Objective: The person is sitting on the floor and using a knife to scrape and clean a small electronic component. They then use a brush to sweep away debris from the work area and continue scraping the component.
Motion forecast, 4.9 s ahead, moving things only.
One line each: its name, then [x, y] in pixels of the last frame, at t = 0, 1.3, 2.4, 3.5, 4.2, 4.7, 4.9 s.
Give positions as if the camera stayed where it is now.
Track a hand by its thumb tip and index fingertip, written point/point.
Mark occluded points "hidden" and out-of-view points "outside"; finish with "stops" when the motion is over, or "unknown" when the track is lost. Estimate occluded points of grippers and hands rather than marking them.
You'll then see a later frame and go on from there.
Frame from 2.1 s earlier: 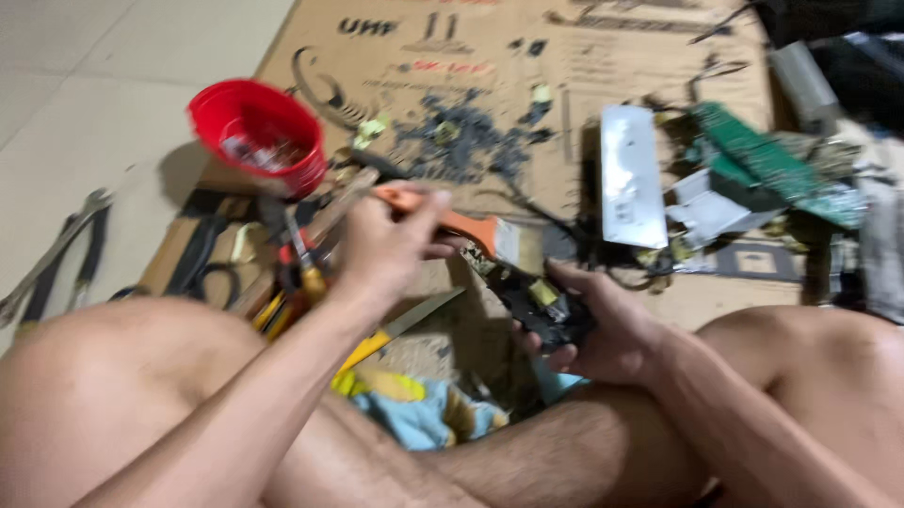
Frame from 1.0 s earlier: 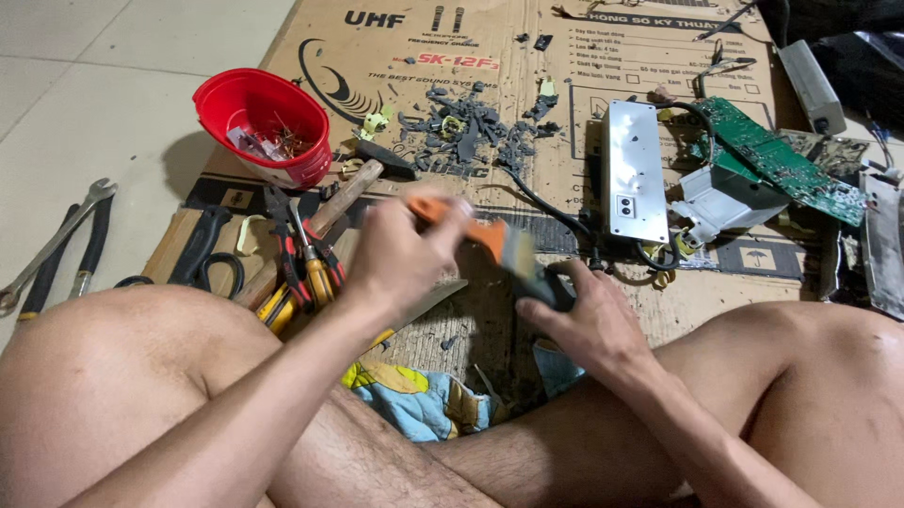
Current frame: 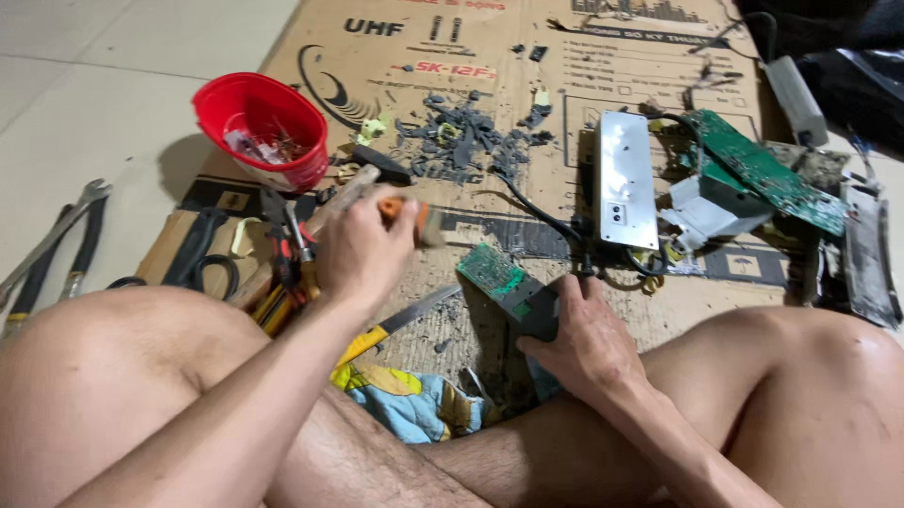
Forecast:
orange-handled paintbrush: [412, 216] [394, 211] [479, 219] [363, 219] stops
small circuit board with black potting: [514, 291] [506, 297] [540, 281] [504, 278] [493, 306] [489, 306] [476, 309]
yellow-handled knife: [387, 327] [387, 327] [387, 327] [411, 297] [437, 327] [428, 325] [381, 293]
left hand: [417, 211]/[413, 211] [394, 203]/[394, 201] [427, 189]/[450, 207] [417, 311]/[419, 316] [442, 324]/[414, 326] [435, 315]/[409, 334] [394, 282]/[367, 285]
right hand: [527, 344]/[555, 298] [522, 352]/[549, 301] [573, 266]/[545, 303] [511, 332]/[539, 281] [507, 331]/[520, 281] [501, 333]/[517, 278] [494, 339]/[494, 308]

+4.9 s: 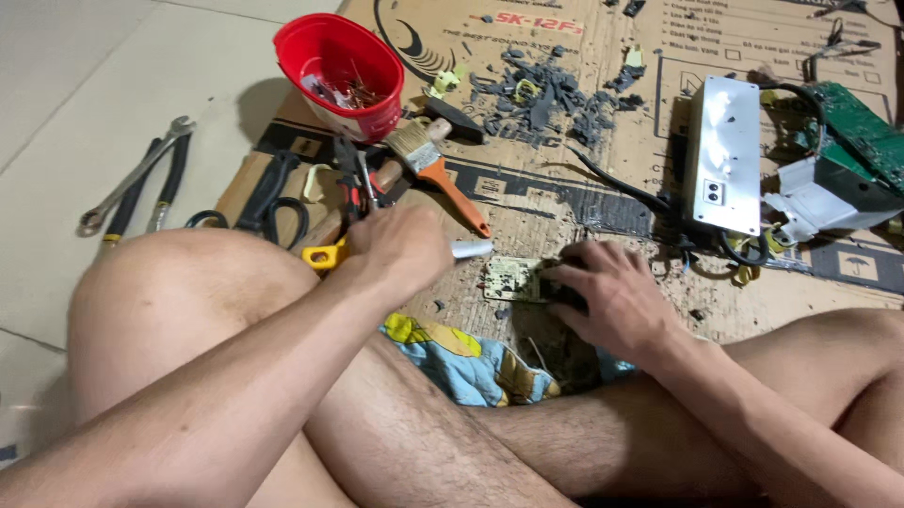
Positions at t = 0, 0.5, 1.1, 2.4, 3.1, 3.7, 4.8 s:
small circuit board with black potting: [538, 281] [538, 288] [553, 289] [562, 298] [542, 288] stops
yellow-handled knife: [449, 251] [415, 288] stops
amber-handled screwdriver: [367, 190] [367, 190] [363, 213] [530, 310] [532, 316] [542, 327] [541, 336]
left hand: [457, 244]/[428, 245] [370, 206]/[359, 200] [386, 257]/[383, 250] [522, 320]/[512, 334] [543, 336]/[535, 331] [532, 327]/[546, 333] [559, 331]/[552, 327]
right hand: [553, 314]/[555, 282] [544, 302]/[549, 281] [618, 226]/[630, 215] [572, 333]/[596, 274] [574, 326]/[598, 273] [571, 325]/[600, 271] [572, 326]/[605, 270]

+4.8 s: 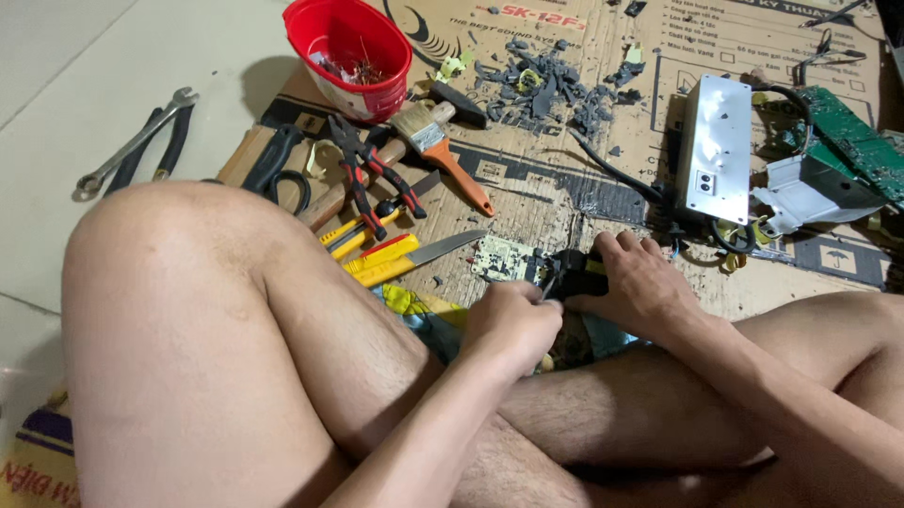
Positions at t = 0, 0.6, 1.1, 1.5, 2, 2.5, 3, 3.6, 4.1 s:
small circuit board with black potting: [545, 268] [587, 275] [542, 268] [505, 253] [534, 267] [561, 264] [555, 267] [556, 270] [536, 262]
amber-handled screwdriver: [545, 291] hidden hidden hidden hidden [562, 275] [544, 275] [530, 271] [514, 273]
left hand: [557, 307]/[549, 306] [550, 278]/[542, 272] [578, 325]/[579, 323] [557, 291]/[557, 296] [581, 300]/[580, 308] [548, 313]/[559, 287] [544, 298]/[550, 289] [522, 288]/[532, 289] [521, 325]/[528, 311]
right hand: [568, 309]/[602, 257] [565, 311]/[595, 261] [589, 296]/[595, 263] [585, 307]/[598, 263] [574, 284]/[582, 254] [569, 301]/[606, 250] [570, 305]/[602, 258] [568, 303]/[599, 256] [547, 269]/[556, 253]

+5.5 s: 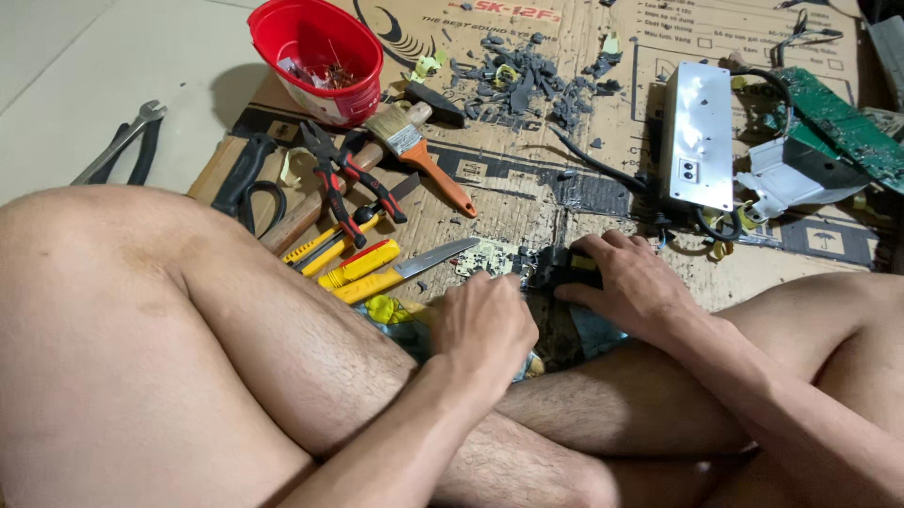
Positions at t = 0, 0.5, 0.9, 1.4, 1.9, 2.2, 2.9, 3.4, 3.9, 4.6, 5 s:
amber-handled screwdriver: [516, 274] [517, 268] [517, 271] [516, 264] [517, 260] [519, 258] [521, 255] [523, 253] [523, 257] [525, 251] [522, 247]
left hand: [505, 316]/[514, 299] [517, 309]/[519, 277] [510, 329]/[516, 294] [508, 304]/[510, 271] [512, 281]/[525, 283] [497, 296]/[504, 274] [506, 293]/[505, 284] [521, 284]/[528, 281] [519, 256]/[523, 262] [514, 266]/[525, 273] [501, 275]/[511, 267]

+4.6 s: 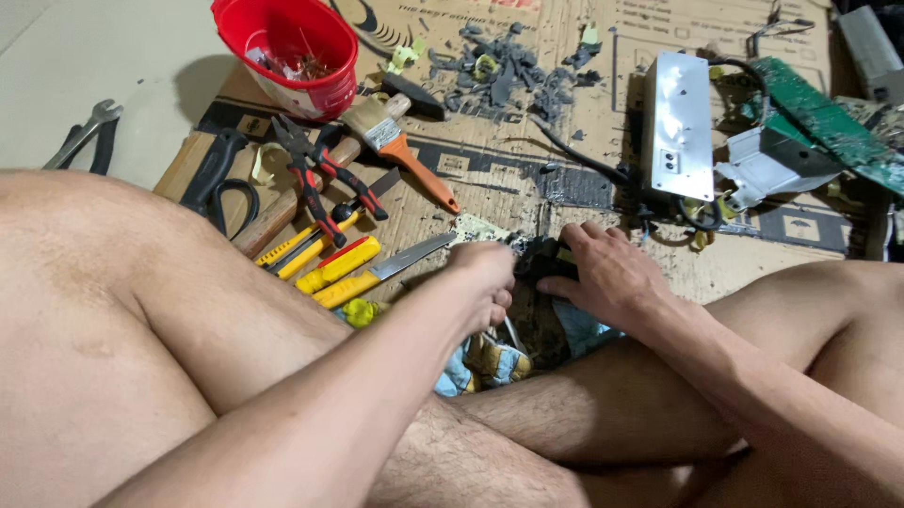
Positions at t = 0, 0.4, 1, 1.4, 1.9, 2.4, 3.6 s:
small circuit board with black potting: [525, 253] [524, 251] [521, 252] [522, 254] [520, 253] [495, 243] [494, 241]
amber-handled screwdriver: [510, 246] [506, 241] [492, 262] [502, 252] [472, 253] [463, 301] [463, 301]
red and black pliers: [312, 161] [312, 161] [312, 161] [312, 161] [312, 161] [317, 164] [331, 178]
left hand: [499, 261]/[510, 267] [486, 271]/[496, 262] [483, 250]/[493, 260] [500, 273]/[515, 265] [467, 263]/[473, 277] [367, 219]/[355, 228] [337, 165]/[337, 179]
right hand: [537, 288]/[568, 247] [533, 289]/[565, 250] [535, 285]/[566, 248] [534, 286]/[566, 248] [535, 282]/[568, 244] [511, 246]/[510, 228] [512, 243]/[502, 232]

